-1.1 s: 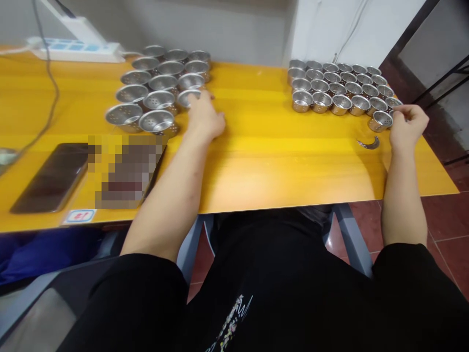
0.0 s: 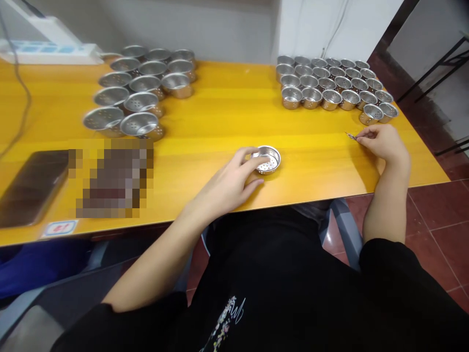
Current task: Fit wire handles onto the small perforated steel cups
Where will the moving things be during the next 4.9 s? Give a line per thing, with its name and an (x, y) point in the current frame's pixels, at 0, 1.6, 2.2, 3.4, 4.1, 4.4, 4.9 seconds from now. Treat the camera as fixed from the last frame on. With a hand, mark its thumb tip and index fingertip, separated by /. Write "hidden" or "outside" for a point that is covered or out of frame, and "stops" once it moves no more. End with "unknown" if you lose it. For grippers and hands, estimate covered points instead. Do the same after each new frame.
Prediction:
small perforated steel cup: (266, 160) (265, 161) (256, 161) (255, 165) (262, 168) (254, 169) (258, 170)
thin curved wire handle: (355, 138) (382, 101) (281, 135) (273, 162) (276, 160) (272, 162) (271, 159)
left hand: (261, 179)/(271, 162) (273, 179)/(254, 135) (265, 175)/(260, 146) (271, 181)/(268, 142) (277, 184)/(274, 149) (278, 186)/(267, 149) (281, 190)/(271, 151)
right hand: (358, 141)/(359, 141) (389, 96)/(387, 84) (277, 136)/(288, 144) (271, 160)/(287, 169) (267, 167)/(290, 172) (268, 172)/(290, 178) (275, 172)/(295, 175)

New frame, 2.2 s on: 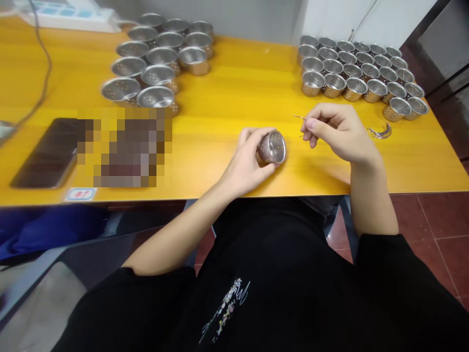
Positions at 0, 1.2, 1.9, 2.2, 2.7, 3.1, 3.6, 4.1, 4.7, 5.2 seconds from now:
small perforated steel cup: (272, 148) (275, 149) (283, 152) (275, 152) (279, 154) (278, 153) (277, 152) (278, 151) (275, 148) (283, 156)
thin curved wire handle: (302, 121) (290, 150) (292, 149) (287, 150) (287, 147) (286, 145) (286, 141) (289, 143) (299, 135) (322, 105)
left hand: (276, 164)/(275, 133) (283, 170)/(284, 129) (289, 174)/(290, 137) (291, 176)/(283, 137) (293, 180)/(286, 139) (292, 179)/(285, 138) (291, 175)/(283, 134) (292, 175)/(286, 135) (282, 169)/(275, 128) (287, 150)/(280, 147)
right hand: (299, 121)/(306, 133) (289, 147)/(302, 159) (283, 154)/(304, 163) (282, 161)/(303, 168) (289, 161)/(309, 166) (288, 162)/(308, 165) (278, 159)/(302, 166) (277, 159)/(306, 166) (323, 101)/(316, 128) (311, 100)/(297, 110)

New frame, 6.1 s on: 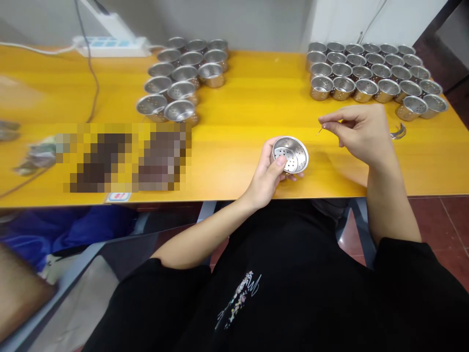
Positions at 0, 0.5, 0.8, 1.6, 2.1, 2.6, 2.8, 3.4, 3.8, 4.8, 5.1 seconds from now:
small perforated steel cup: (290, 156) (292, 159) (295, 160) (291, 156) (290, 155) (280, 153) (280, 155) (281, 157) (281, 158) (286, 163) (287, 163)
thin curved wire handle: (321, 127) (329, 124) (325, 128) (313, 131) (317, 126) (305, 151) (296, 155) (295, 157) (293, 158) hidden hidden
left hand: (283, 156)/(285, 144) (288, 164)/(289, 143) (303, 177)/(294, 142) (301, 170)/(289, 140) (300, 173)/(288, 139) (295, 174)/(278, 136) (298, 178)/(282, 138) (303, 187)/(284, 141) (297, 186)/(286, 144) (302, 183)/(294, 151) (299, 187)/(296, 151)
right hand: (318, 125)/(321, 124) (314, 137)/(326, 135) (313, 133)/(325, 130) (309, 129)/(311, 131) (319, 127)/(315, 142) (307, 162)/(309, 165) (301, 164)/(306, 167) (297, 171)/(310, 171) (293, 176)/(305, 175) (294, 173)/(317, 176) (294, 173)/(318, 175)

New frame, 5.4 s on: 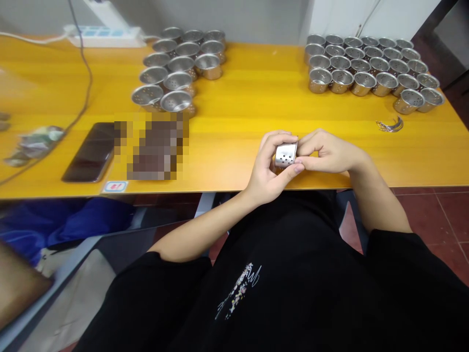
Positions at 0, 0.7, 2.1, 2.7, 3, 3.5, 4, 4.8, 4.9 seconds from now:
small perforated steel cup: (286, 154) (284, 152) (282, 143) (281, 145) (284, 148) (284, 151) (282, 152) stops
left hand: (296, 182)/(294, 141) (298, 179)/(291, 138) (290, 160)/(281, 129) (282, 146)/(280, 129) (284, 146)/(284, 132) (290, 153)/(288, 135) (291, 157)/(284, 134) (293, 159)/(285, 138) (293, 159)/(285, 139)
right hand: (293, 164)/(314, 166) (289, 163)/(315, 163) (288, 156)/(296, 154) (290, 150)/(295, 148) (291, 155)/(294, 156) (289, 160)/(290, 157) (288, 160)/(292, 159) (289, 165)/(294, 163) (289, 167)/(294, 164)

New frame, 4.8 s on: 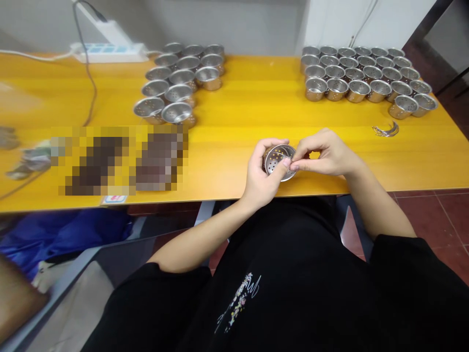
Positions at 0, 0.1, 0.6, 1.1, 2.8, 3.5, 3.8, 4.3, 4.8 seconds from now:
small perforated steel cup: (279, 162) (279, 163) (279, 163) (283, 157) hidden (381, 106) stops
left hand: (291, 167)/(283, 146) (291, 166)/(283, 146) (288, 163)/(282, 147) (285, 164)/(280, 142) (296, 169)/(290, 143) (300, 170)/(297, 152) (304, 178)/(306, 172) (268, 119)/(266, 98) (231, 93)/(232, 85)
right hand: (287, 173)/(293, 170) (288, 174)/(292, 171) (286, 173)/(292, 171) (287, 161)/(292, 154) unknown

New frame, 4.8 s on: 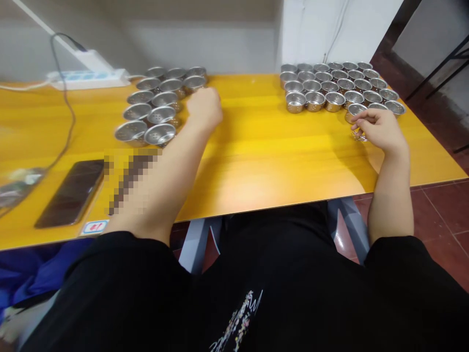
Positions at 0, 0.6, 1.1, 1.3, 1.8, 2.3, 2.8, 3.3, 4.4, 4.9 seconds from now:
small perforated steel cup: (193, 99) (290, 161) (288, 163) (288, 163) (288, 163) (286, 164) (274, 171) stops
thin curved wire handle: hidden hidden hidden (363, 137) (370, 132) (381, 104) (289, 147) (286, 172) stops
left hand: (215, 111)/(216, 103) (283, 172)/(292, 167) (287, 185)/(278, 148) (287, 184)/(279, 148) (291, 184)/(277, 143) (285, 181)/(280, 145) (274, 191)/(272, 158) (273, 190)/(275, 157) (279, 195)/(281, 158) (279, 194)/(282, 158)
right hand: (357, 123)/(352, 124) (368, 141)/(364, 136) (369, 140)/(366, 140) (369, 140)/(366, 141) (374, 128)/(374, 129) (380, 108)/(378, 104) (287, 142)/(302, 165) (289, 163)/(311, 178) (288, 176)/(303, 187) (288, 176)/(304, 187)

